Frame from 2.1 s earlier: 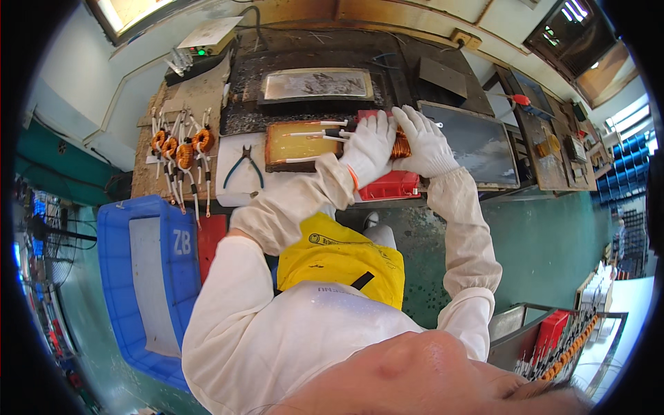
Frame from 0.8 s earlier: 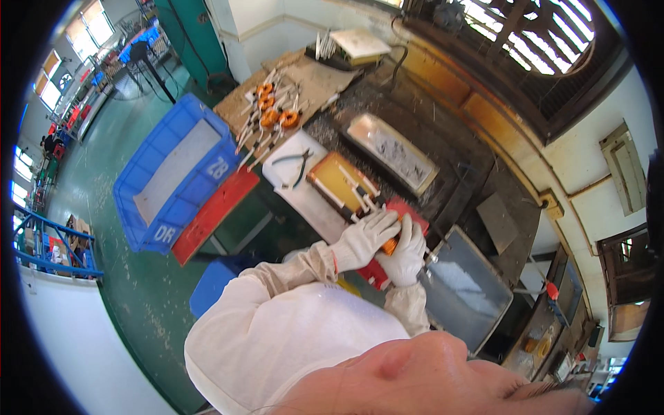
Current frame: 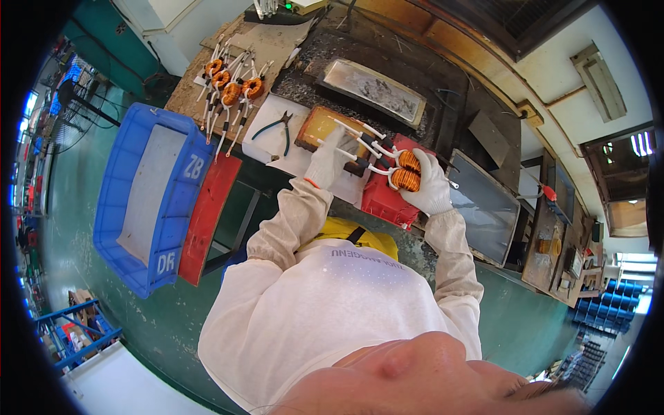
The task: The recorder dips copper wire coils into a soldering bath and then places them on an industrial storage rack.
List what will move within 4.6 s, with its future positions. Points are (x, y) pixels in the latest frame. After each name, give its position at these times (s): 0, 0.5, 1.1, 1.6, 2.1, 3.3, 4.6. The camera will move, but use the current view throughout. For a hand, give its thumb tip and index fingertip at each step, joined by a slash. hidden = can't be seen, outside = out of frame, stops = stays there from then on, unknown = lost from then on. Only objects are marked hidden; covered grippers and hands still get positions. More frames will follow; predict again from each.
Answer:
copper wire coil with white leads: (406, 179) (405, 177) (405, 175) (405, 175) (403, 176) (393, 166) (390, 163)
copper wire coil with white leads: (410, 162) (409, 158) (407, 156) (408, 157) (408, 158) (397, 151) (393, 149)
left hand: (338, 128)/(350, 130) (355, 104)/(358, 98) (365, 152)/(365, 137) (368, 125)/(375, 137) (336, 135)/(361, 143) (390, 160)/(406, 157) (389, 164)/(405, 164)
right hand: (404, 189)/(418, 150) (404, 185)/(410, 150) (406, 184)/(410, 150) (405, 184)/(410, 150) (404, 185)/(407, 151) (395, 174)/(397, 137) (388, 173)/(391, 136)

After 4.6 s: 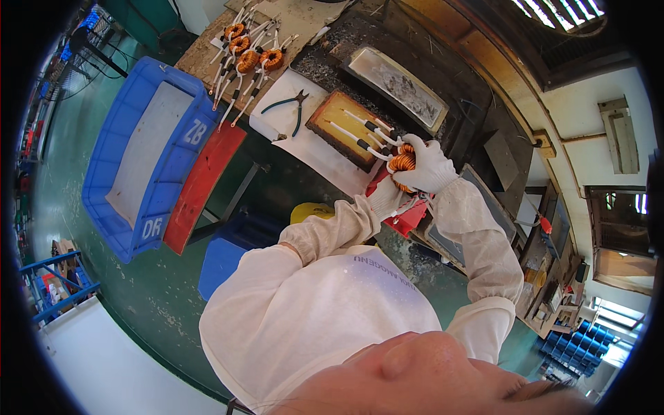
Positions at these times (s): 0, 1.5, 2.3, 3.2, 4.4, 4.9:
copper wire coil with white leads: (402, 166) (431, 136) (429, 133) (428, 134) (430, 134) (435, 137)
copper wire coil with white leads: (408, 153) (443, 127) (442, 124) (441, 124) (442, 124) (448, 128)
left hand: (400, 166)/(415, 169) (431, 137)/(442, 144) stops
right hand: (399, 177)/(409, 139) (428, 138)/(446, 117) (425, 134)/(443, 117) (424, 133)/(443, 116) (425, 134)/(445, 117) (430, 138)/(450, 121)

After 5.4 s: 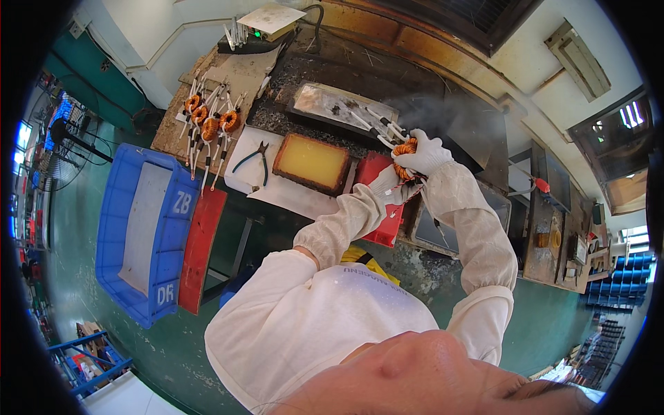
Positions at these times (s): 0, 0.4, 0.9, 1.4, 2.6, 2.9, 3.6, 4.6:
copper wire coil with white leads: (403, 155) (410, 175) (443, 213) (472, 241) (481, 263) (471, 258) (444, 268) (445, 289)
copper wire coil with white leads: (412, 144) (422, 163) (461, 204) (486, 237) (496, 256) (484, 253) (457, 265) (462, 293)
left hand: (403, 157)/(421, 162) (401, 163)/(417, 166) (436, 200)/(439, 189) (487, 249)/(473, 219) (486, 253)/(485, 236) (474, 238)/(475, 243) (437, 262)/(446, 270) (445, 291)/(454, 289)
right hand: (396, 160)/(416, 135) (404, 184)/(432, 151) (447, 219)/(475, 197) (471, 248)/(484, 222) (482, 268)/(508, 251) (473, 263)/(496, 250) (443, 274)/(470, 259) (461, 295)/(471, 291)

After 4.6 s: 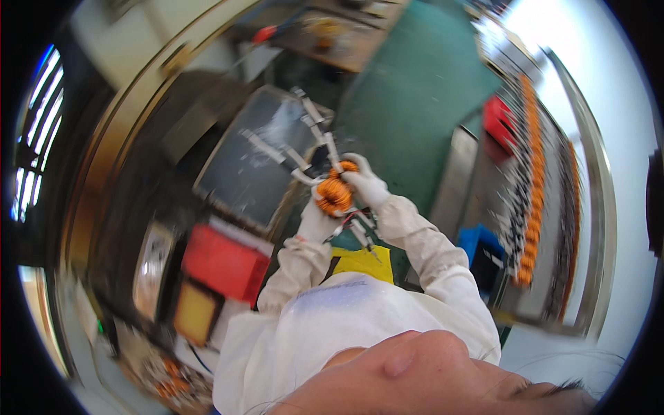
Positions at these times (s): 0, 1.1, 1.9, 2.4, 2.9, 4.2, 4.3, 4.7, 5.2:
copper wire coil with white leads: (332, 196) (380, 191) (388, 203) (399, 211) (395, 216) (443, 270) (445, 277) (463, 312) (535, 311)
copper wire coil with white leads: (345, 170) (542, 262) (509, 290) (513, 288) (534, 312) stops
wheeled steel storage rack: (534, 197) (534, 197) (534, 197) (534, 197) (553, 262) (528, 240) stops
left hand: (333, 198)/(337, 181) (377, 179)/(382, 189) (389, 193)/(398, 196) (400, 198)/(411, 204) (398, 203)/(408, 211) (452, 252)/(452, 259) (456, 259)/(454, 267) (476, 290)/(470, 304) (460, 254)/(457, 274)
right hand: (345, 176)/(346, 158) (544, 267)/(552, 255) (518, 292)/(521, 292) (508, 286)/(523, 293) (560, 319)/(560, 331) (540, 347)/(542, 350) (507, 323)/(513, 320) (465, 317)/(473, 315) (531, 320)/(544, 307)

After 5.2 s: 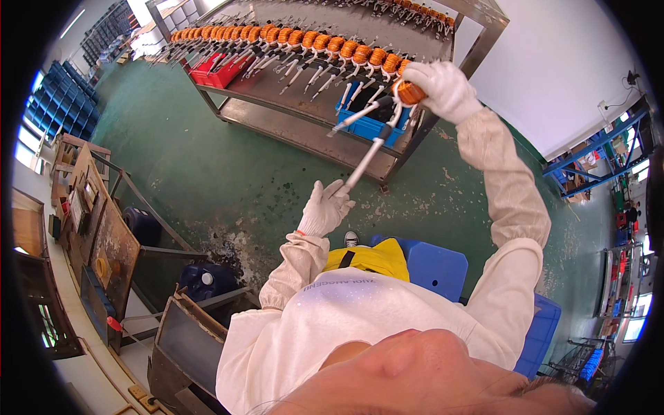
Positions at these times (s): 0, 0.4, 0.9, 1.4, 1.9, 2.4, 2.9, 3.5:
copper wire coil with white leads: (411, 90) (443, 82) (432, 89) (437, 79) stops
wheeled steel storage rack: (327, 64) (327, 64) (327, 64) (327, 64) (348, 54) (352, 55) (347, 46) (347, 41)
left hand: (317, 182)/(342, 182) (276, 197)/(296, 189) (279, 190)/(295, 184) (253, 121)/(266, 119) outside outside outside outside
right hand: (424, 95)/(409, 78) (444, 75)/(436, 74) (434, 83)/(430, 73) (441, 59)/(437, 47) (464, 37)/(484, 41) (471, 36)/(488, 40) (468, 35)/(484, 39) (438, 241)/(453, 239)

